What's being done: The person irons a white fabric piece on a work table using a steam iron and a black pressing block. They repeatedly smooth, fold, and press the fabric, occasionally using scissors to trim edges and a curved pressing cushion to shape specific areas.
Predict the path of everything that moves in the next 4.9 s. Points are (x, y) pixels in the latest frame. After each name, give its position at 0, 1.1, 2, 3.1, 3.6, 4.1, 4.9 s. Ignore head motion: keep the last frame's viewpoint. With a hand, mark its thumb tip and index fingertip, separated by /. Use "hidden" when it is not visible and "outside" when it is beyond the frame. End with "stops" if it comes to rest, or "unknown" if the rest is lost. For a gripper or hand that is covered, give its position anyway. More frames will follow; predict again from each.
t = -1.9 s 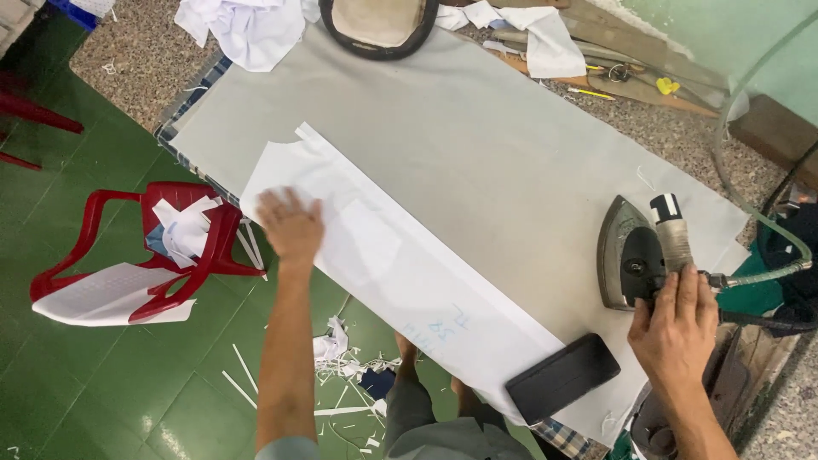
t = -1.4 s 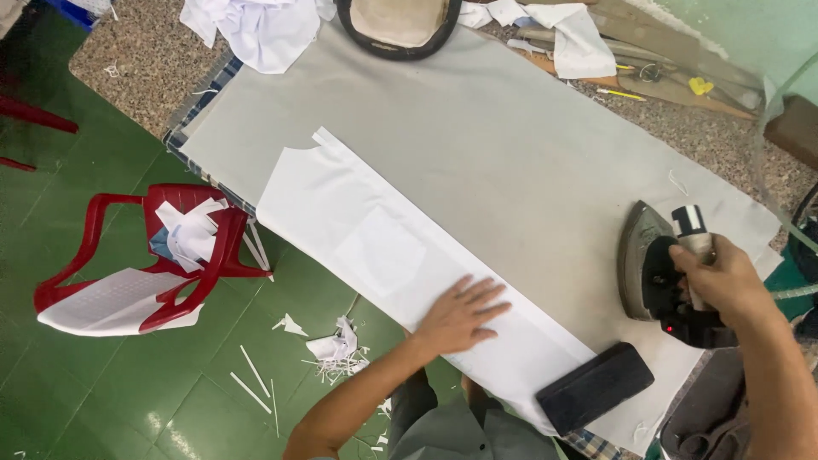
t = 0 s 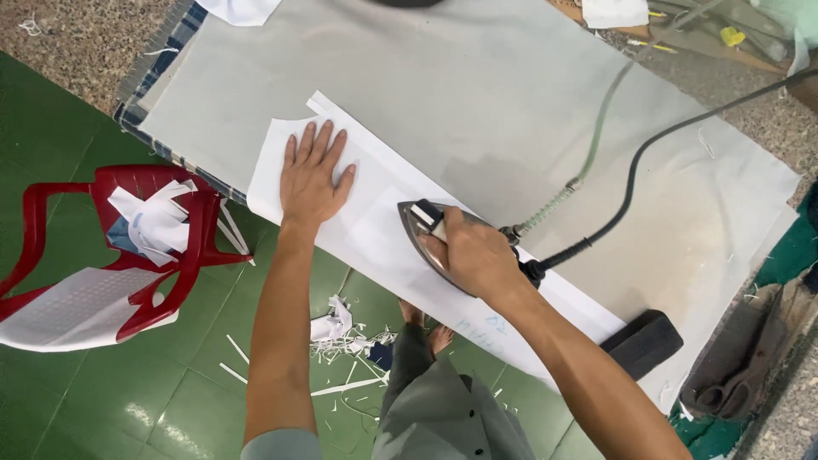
steam iron: (454, 247) (484, 283) (415, 176) (345, 115) (336, 107) (307, 88) (291, 73)
left hand: (354, 166)/(345, 133) (346, 162)/(337, 127) (342, 154)/(337, 122) (285, 136)/(262, 104) (285, 135)/(257, 104) (283, 141)/(238, 108) (262, 136)/(214, 109)
right hand: (425, 240)/(448, 224) (454, 286)/(482, 277) (387, 171)/(413, 153) (314, 102)/(345, 91) (301, 90)/(330, 81) (270, 72)/(299, 58) (259, 76)/(278, 33)

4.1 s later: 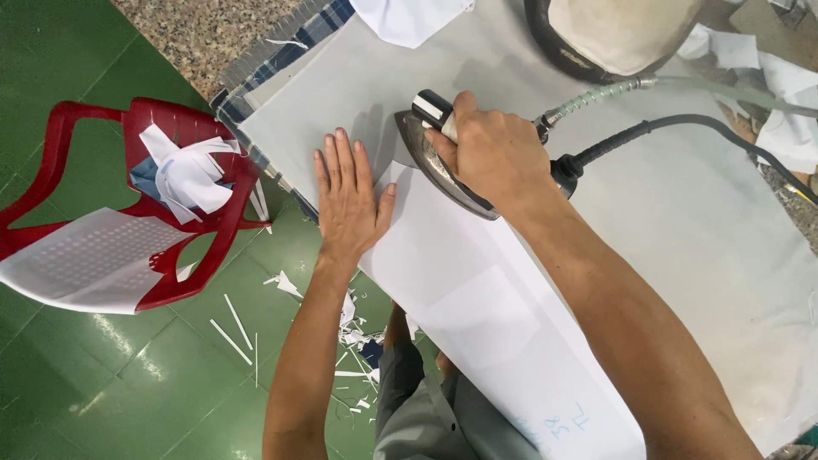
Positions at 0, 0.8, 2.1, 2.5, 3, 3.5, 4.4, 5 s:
steam iron: (460, 160) (435, 123) (660, 264) (717, 352) (706, 350) (720, 358) (715, 356) (591, 333)
black pressing block: outside outside outside outside (631, 392) (480, 189) (617, 379) (503, 209)
left hand: (394, 186)/(360, 140) (382, 185)/(343, 145) (412, 202)/(386, 156) outside (571, 363)/(627, 367) (418, 171)/(477, 166) (562, 377)/(598, 360) (474, 226)/(480, 198)
right hand: (431, 136)/(469, 130) (401, 117)/(441, 80) (669, 256)/(691, 248) (723, 349)/(749, 344) (718, 341)/(746, 341) (728, 352)/(775, 333) (728, 374)/(762, 339) (576, 334)/(594, 296)

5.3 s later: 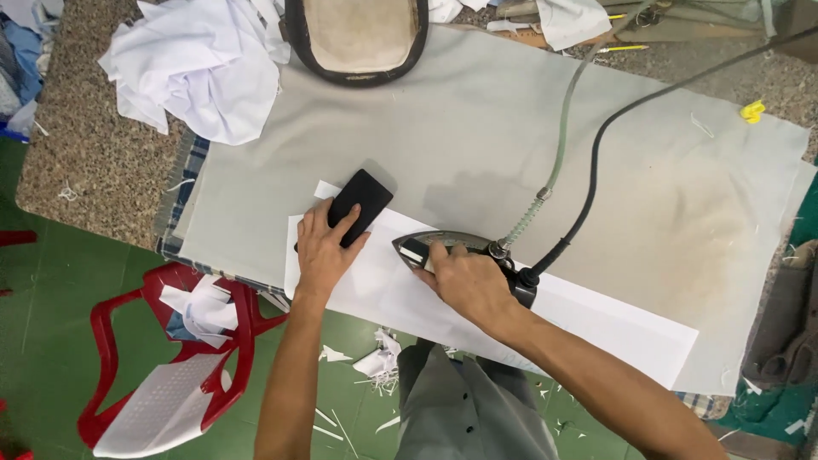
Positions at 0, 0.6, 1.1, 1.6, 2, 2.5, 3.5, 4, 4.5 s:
steam iron: (458, 264) (597, 243) (596, 217) (596, 217) (589, 219) (592, 217) (469, 240) (466, 235) (492, 246)
black pressing block: (349, 212) (490, 271) (577, 286) (545, 281) (397, 237) (330, 196) stops
small yellow object: (751, 112) (751, 112) (748, 110) outside hidden hidden hidden hidden hidden
left hand: (367, 230)/(359, 208) (475, 291)/(498, 253) (549, 306)/(576, 267) (523, 295)/(550, 263) (383, 256)/(407, 222) (332, 218)/(334, 181) (597, 325)/(559, 289) (601, 325)/(560, 291) (603, 327)/(567, 294)
right hand: (420, 273)/(442, 256) (580, 230)/(597, 219) (714, 118)/(730, 98) (712, 100)/(730, 79) (590, 214)/(598, 175) (585, 197)/(593, 168) (435, 249)/(457, 226) (436, 239)/(459, 219) (468, 249)/(483, 230)

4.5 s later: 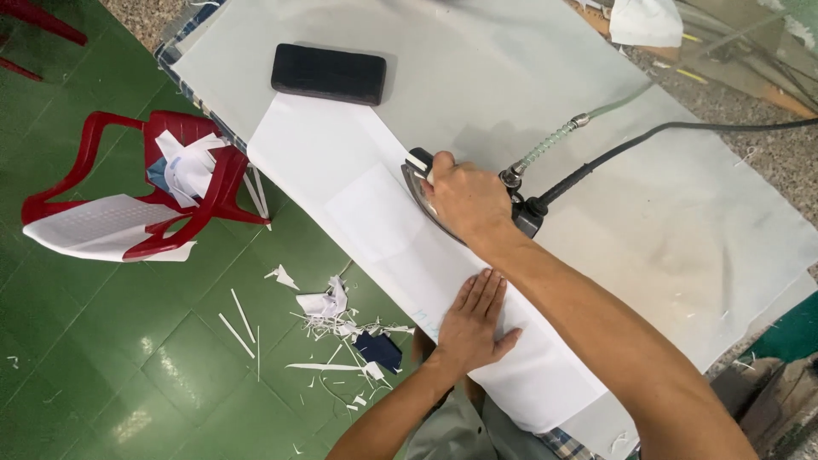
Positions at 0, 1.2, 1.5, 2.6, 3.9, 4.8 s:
steam iron: (455, 199) (569, 194) (565, 192) (570, 198) (672, 308) (619, 282)
black pressing block: (329, 74) (377, 126) (408, 163) (413, 177) (559, 343) (376, 155)
left hand: (520, 330)/(504, 283) (372, 158)/(405, 141) (395, 188)/(431, 186) (394, 203)/(440, 183) (545, 370)/(580, 355) (385, 179)/(390, 147)
right hand: (428, 183)/(451, 173) (555, 166)/(598, 176) (553, 165)/(594, 177) (559, 172)/(587, 157) (686, 277)/(707, 301) (624, 260)/(659, 249)

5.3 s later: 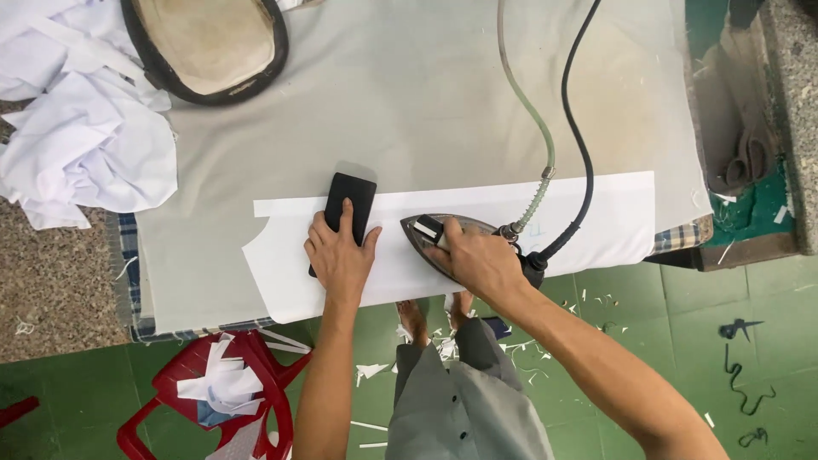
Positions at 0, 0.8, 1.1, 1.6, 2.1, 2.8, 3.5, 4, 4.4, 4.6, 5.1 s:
steam iron: (460, 248) (484, 258) (512, 256) (606, 89) (619, 37) stops
black pressing block: (343, 221) (342, 222) (353, 221) (426, 158) (373, 85) (361, 44) stops
white shirt panel with pocket: (447, 243) (447, 243) (447, 243) (447, 243) (447, 243) (456, 241) (552, 267) (665, 343) (451, 263) (431, 235) (416, 240)
left hand: (378, 227)/(346, 202) (377, 227)/(346, 202) (376, 229)/(363, 204) (446, 175)/(452, 143) (422, 97)/(391, 72) (301, 215)/(284, 192) (558, 397)/(567, 361) (521, 327)/(501, 308) (279, 225)/(268, 214) (309, 189)/(289, 161) (363, 248)/(327, 223)
right hand: (435, 251)/(453, 231) (457, 264)/(479, 250) (489, 270)/(507, 251) (592, 60)/(615, 51) (607, 20)/outside (450, 215)/(466, 191) (487, 350)/(501, 369) outside (628, 224)/(618, 215) (599, 177)/(614, 145) (552, 213)/(567, 181)

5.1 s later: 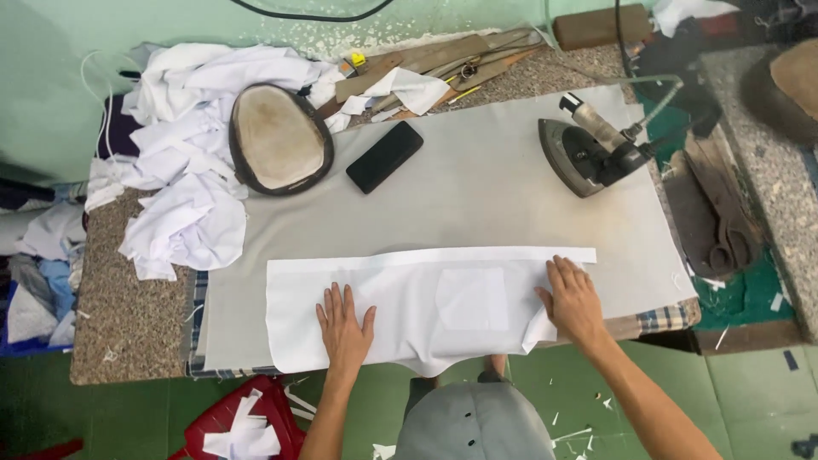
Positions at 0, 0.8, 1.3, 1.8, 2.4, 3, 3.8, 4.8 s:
steam iron: (585, 151) (585, 151) (585, 151) (585, 151) (585, 151) (586, 149) (397, 259) (270, 235)
black pressing block: (385, 156) (385, 156) (385, 156) (385, 156) (401, 171) (477, 258) (433, 317) (363, 270)
white shirt panel with pocket: (422, 307) (444, 302) (463, 309) (441, 314) stops
left hand: (373, 309)/(346, 286) (366, 325)/(338, 309) (388, 319)/(369, 292) (290, 269)/(264, 259) (436, 194)/(411, 173) (494, 277)/(481, 250) (453, 335)/(441, 310) (385, 282)/(373, 258)
right hand: (538, 289)/(551, 262) (558, 327)/(562, 291) (531, 316)/(532, 281) (648, 288)/(684, 282) (600, 168)/(610, 139) (575, 121)/(583, 125) (380, 271)/(376, 250) (247, 247)/(252, 226)

